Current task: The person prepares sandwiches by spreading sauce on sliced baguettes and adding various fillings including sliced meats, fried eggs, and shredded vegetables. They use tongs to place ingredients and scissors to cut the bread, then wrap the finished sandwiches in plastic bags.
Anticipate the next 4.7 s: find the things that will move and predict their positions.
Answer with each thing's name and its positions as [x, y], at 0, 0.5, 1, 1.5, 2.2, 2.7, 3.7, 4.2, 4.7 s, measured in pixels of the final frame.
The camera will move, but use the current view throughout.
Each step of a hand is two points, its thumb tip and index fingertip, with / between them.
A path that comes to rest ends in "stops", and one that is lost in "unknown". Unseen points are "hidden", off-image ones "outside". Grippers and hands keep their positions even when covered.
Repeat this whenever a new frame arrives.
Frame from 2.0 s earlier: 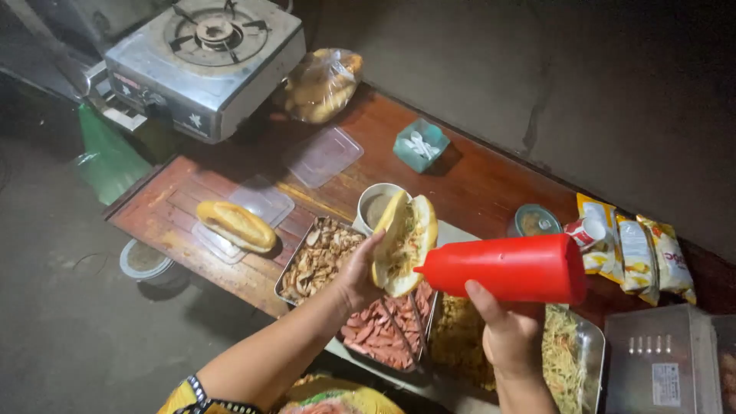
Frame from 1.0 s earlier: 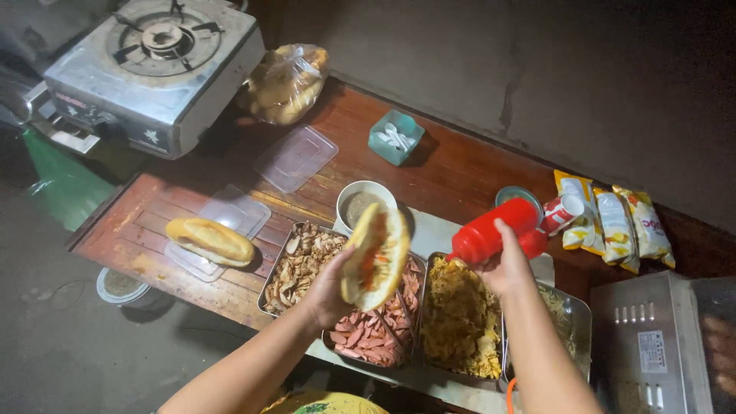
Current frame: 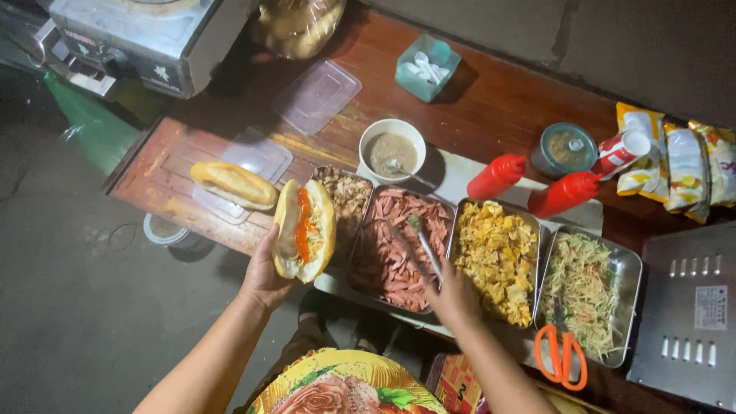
baguette sandwich with red sauce and meat: [304, 230] [306, 251] [309, 259] [322, 260] [302, 257] [279, 260] [272, 257] [279, 261] [301, 262]
metal tongs: [421, 255] [458, 312] [443, 299] [369, 265] [355, 265] [419, 307] [418, 313] [434, 324] [339, 290]
left hand: [278, 227]/[296, 225] [282, 246]/[304, 248] [284, 245]/[313, 252] [296, 251]/[324, 255] [276, 251]/[309, 249] [250, 250]/[287, 256] [246, 243]/[283, 250] [254, 253]/[285, 258] [273, 248]/[307, 254]
right hand: [428, 284]/[439, 263] [477, 339]/[479, 311] [466, 335]/[465, 313] [390, 305]/[401, 284] [379, 306]/[389, 281] [433, 335]/[442, 321] [432, 351]/[442, 328] [446, 357]/[455, 342] [362, 333]/[367, 305]

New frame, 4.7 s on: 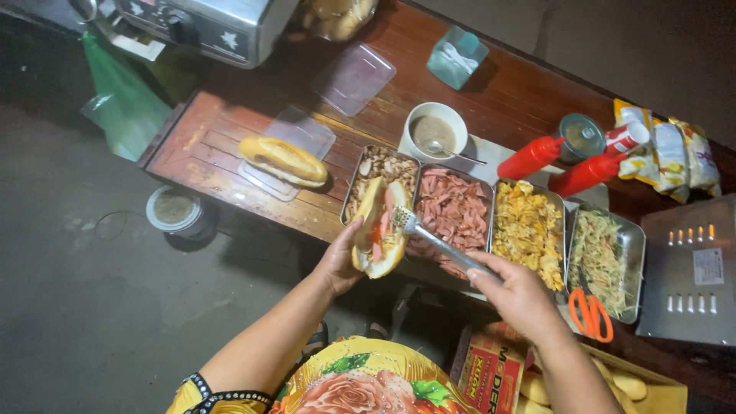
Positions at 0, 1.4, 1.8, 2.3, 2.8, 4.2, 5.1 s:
baguette sandwich with red sauce and meat: [382, 228] [329, 241] [331, 236] [343, 231] [332, 236] [338, 228] [327, 226]
metal tongs: [443, 246] [420, 200] [417, 212] [416, 207] [427, 229] [426, 211] [419, 226]
left hand: [361, 213]/[382, 222] [307, 235]/[327, 242] [308, 230]/[331, 238] [322, 228]/[341, 232] [309, 230]/[330, 235] [315, 224]/[337, 227] [304, 222]/[327, 226]
right hand: [473, 282]/[468, 259] [436, 221]/[438, 208] [436, 233]/[438, 221] [444, 235]/[437, 219] [441, 255]/[438, 237] [450, 240]/[441, 219] [429, 249]/[428, 233]

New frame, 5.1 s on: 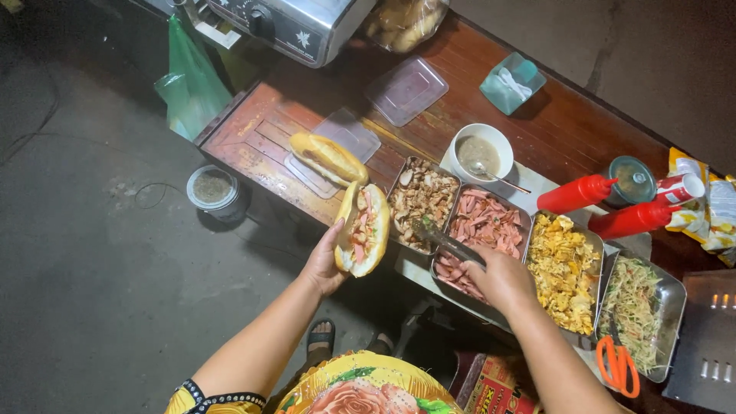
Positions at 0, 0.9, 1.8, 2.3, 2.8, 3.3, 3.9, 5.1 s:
baguette sandwich with red sauce and meat: [362, 229] [387, 217] [470, 220] [394, 144] [342, 137] [230, 139] outside outside
closed baguette sandwich: [329, 159] [329, 159] [329, 159] [334, 159] [319, 154] [216, 171] outside outside
metal tongs: [451, 244] [441, 248] [506, 244] stops
left hand: [341, 221]/[362, 229] [368, 209]/[387, 212] [478, 229]/[445, 196] [346, 163]/[307, 170] [328, 146]/[310, 154] [233, 168]/[212, 164] outside outside
right hand: [464, 268]/[464, 252] [475, 280]/[466, 257] [459, 260]/[474, 222] [396, 176]/[409, 141] [345, 164]/[356, 141] [251, 182]/[255, 131] outside outside

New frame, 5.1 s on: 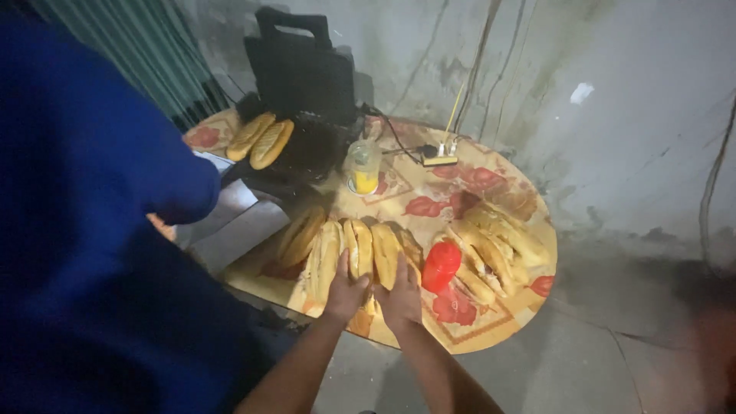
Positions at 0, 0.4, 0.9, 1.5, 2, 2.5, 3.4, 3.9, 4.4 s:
baguette sandwich with red sauce and meat: [388, 255] [341, 268] hidden hidden hidden hidden hidden hidden hidden
closed baguette sandwich: [358, 252] [318, 262] hidden hidden hidden hidden hidden hidden hidden
left hand: [368, 276]/[343, 248] [387, 301]/[384, 267] [431, 403]/[445, 385] outside outside outside outside outside outside
right hand: [374, 287]/[401, 253] [393, 404]/[406, 376] unknown

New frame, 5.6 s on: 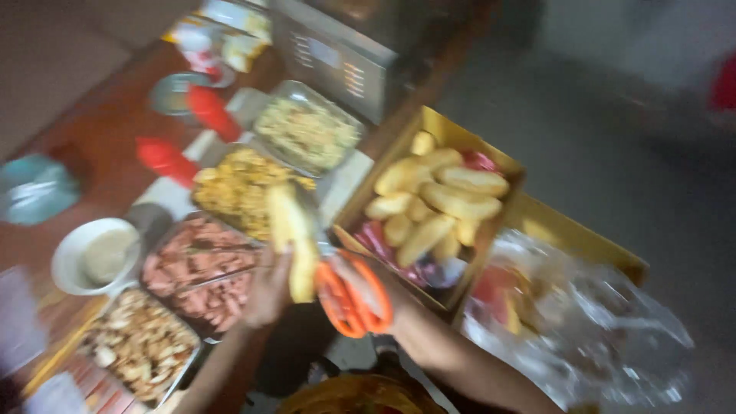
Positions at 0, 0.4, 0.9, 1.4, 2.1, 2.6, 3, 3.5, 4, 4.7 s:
orange-handled scissors: [343, 282] [352, 276] [304, 251] [326, 241] [284, 258] [267, 279] [227, 308] [215, 300] [202, 290] [202, 290]
plain baguette: [294, 239] [284, 259] [260, 267] [276, 268] [227, 282] [137, 338] [48, 395] [33, 361] [41, 347] [46, 335]
left hand: [289, 242]/[285, 224] [289, 260]/[280, 232] [264, 257]/[253, 236] [267, 277]/[251, 236] [257, 286]/[250, 267] [154, 345]/[158, 343] [68, 389]/[80, 377] [56, 361]/[78, 351] [65, 354]/[91, 340] [64, 346]/[81, 347]
right hand: [326, 269]/[318, 291] [335, 256]/[332, 272] [285, 270]/[298, 229] [312, 258]/[315, 224] [272, 273]/[282, 236] [248, 285]/[259, 266] [222, 315]/[228, 288] [112, 354]/[84, 332] [112, 253]/[129, 245] [129, 216]/[127, 223]

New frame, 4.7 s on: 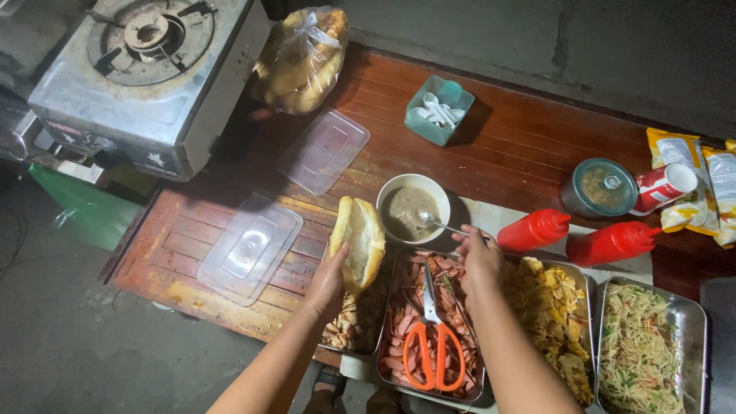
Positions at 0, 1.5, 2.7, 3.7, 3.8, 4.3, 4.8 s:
orange-handled scissors: [432, 337] [432, 337] [432, 337] [425, 339] [424, 335] [428, 345] [404, 360]
plain baguette: [358, 243] [361, 247] [343, 297] [350, 305] [352, 303] [341, 286] [353, 282]
left hand: [347, 248]/[342, 244] [352, 253]/[349, 241] [320, 290]/[339, 292] [329, 296]/[356, 297] [332, 295]/[358, 297] [323, 274]/[348, 278] [337, 270]/[360, 269]
right hand: [474, 233]/[463, 229] [442, 249]/[476, 236] [458, 363]/[474, 343] [425, 373]/[452, 334] [427, 369]/[452, 331] [453, 350]/[451, 343] [429, 368]/[424, 359]

